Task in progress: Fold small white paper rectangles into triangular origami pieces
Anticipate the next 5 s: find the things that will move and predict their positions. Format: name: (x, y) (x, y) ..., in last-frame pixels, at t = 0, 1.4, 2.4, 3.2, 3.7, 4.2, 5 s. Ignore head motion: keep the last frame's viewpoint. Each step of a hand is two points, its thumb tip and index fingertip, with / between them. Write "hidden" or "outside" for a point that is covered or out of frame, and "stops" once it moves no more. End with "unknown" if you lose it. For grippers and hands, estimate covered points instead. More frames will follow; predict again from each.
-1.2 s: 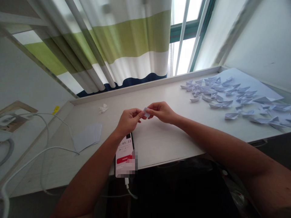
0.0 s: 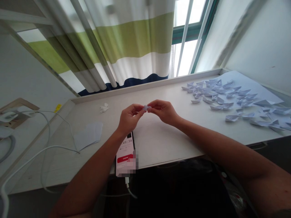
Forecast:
left hand: (148, 111)/(145, 108) (149, 112)/(147, 111) (152, 115)/(149, 117) (149, 111)/(149, 112) (150, 113)/(148, 112) (148, 111)/(146, 108) (148, 109)/(146, 110)
right hand: (146, 111)/(147, 108) (146, 110)/(149, 110) (145, 111)/(149, 115) (146, 110)/(148, 111) (146, 110)/(148, 110) (146, 111)/(150, 106) (144, 111)/(147, 112)

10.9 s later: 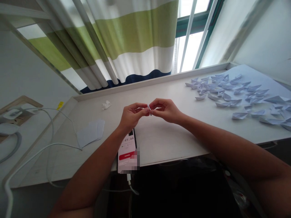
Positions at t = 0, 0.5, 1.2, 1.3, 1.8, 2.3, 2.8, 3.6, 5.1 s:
left hand: (151, 110)/(149, 107) (151, 111)/(152, 108) (152, 111)/(146, 103) (152, 110)/(148, 105) (153, 112)/(151, 111) (149, 107)/(148, 106) (149, 108)/(147, 106) (151, 110)/(143, 105) (149, 108)/(150, 107)
right hand: (147, 114)/(149, 109) (149, 111)/(149, 111) (147, 110)/(148, 107) (147, 109)/(148, 108) (148, 110)/(150, 111) (149, 105)/(151, 107) (151, 100)/(155, 103) (148, 109)/(153, 105) (149, 108)/(148, 102)

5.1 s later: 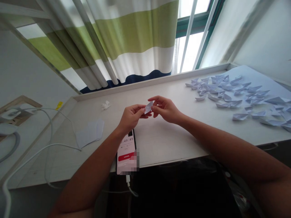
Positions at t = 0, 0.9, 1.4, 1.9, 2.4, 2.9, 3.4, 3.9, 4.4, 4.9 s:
small white origami paper boat: (148, 108) (149, 113) (159, 99) (216, 71) (211, 68) (204, 73) hidden hidden hidden hidden
white paper rectangle: (87, 135) (87, 135) (87, 135) (87, 135) hidden hidden hidden (89, 143) (67, 133) (134, 103)
left hand: (149, 108)/(150, 107) (153, 111)/(153, 112) (164, 99)/(161, 104) (226, 67)/(213, 74) (214, 69)/(208, 69) (197, 73)/(196, 72) (130, 90)/(129, 92) (87, 149)/(86, 139) (39, 140)/(57, 137) (124, 104)/(127, 99)
right hand: (149, 108)/(148, 102) (148, 113)/(148, 111) (158, 100)/(156, 97) (220, 65)/(224, 66) (212, 68)/(214, 66) (209, 69)/(210, 69) (141, 87)/(141, 87) (88, 151)/(85, 141) (66, 138)/(60, 127) (132, 101)/(140, 105)

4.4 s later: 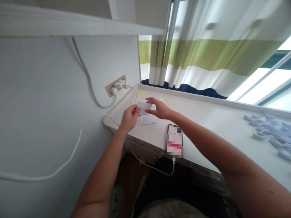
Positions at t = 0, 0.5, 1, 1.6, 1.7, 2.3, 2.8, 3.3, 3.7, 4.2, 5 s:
white paper rectangle: (144, 108) (205, 112) (211, 112) (206, 119) (205, 119) (207, 120) (207, 119) (208, 121) (209, 125) (208, 115) (208, 121)
left hand: (142, 107)/(143, 108) (214, 113)/(204, 108) (223, 116)/(216, 110) (211, 115)/(206, 113) (210, 114)/(207, 112) (213, 116)/(207, 113) (214, 116)/(205, 113) (212, 114)/(209, 115) (216, 124)/(213, 118) (215, 115)/(209, 114) (214, 119)/(209, 114)
right hand: (146, 112)/(144, 103) (217, 113)/(213, 116) (220, 114)/(217, 118) (219, 116)/(214, 115) (219, 118)/(215, 117) (223, 119)/(212, 117) (221, 119)/(213, 119) (223, 118)/(218, 120) (222, 121)/(214, 123) (218, 112)/(212, 114) (225, 114)/(213, 119)

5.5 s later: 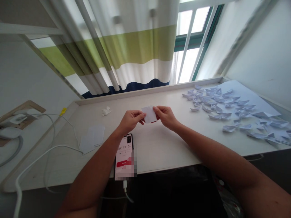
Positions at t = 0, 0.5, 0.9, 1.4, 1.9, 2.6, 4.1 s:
left hand: (149, 114)/(147, 118) (149, 113)/(148, 118) (147, 110)/(145, 116) (149, 114)/(147, 111) (149, 117)/(148, 115) (150, 116)/(148, 118) (151, 115)/(147, 121)
right hand: (152, 107)/(151, 115) (151, 109)/(152, 118) (150, 109)/(156, 124) (150, 111)/(149, 111) (154, 114)/(153, 114) (149, 114)/(148, 117) (148, 112)/(154, 124)

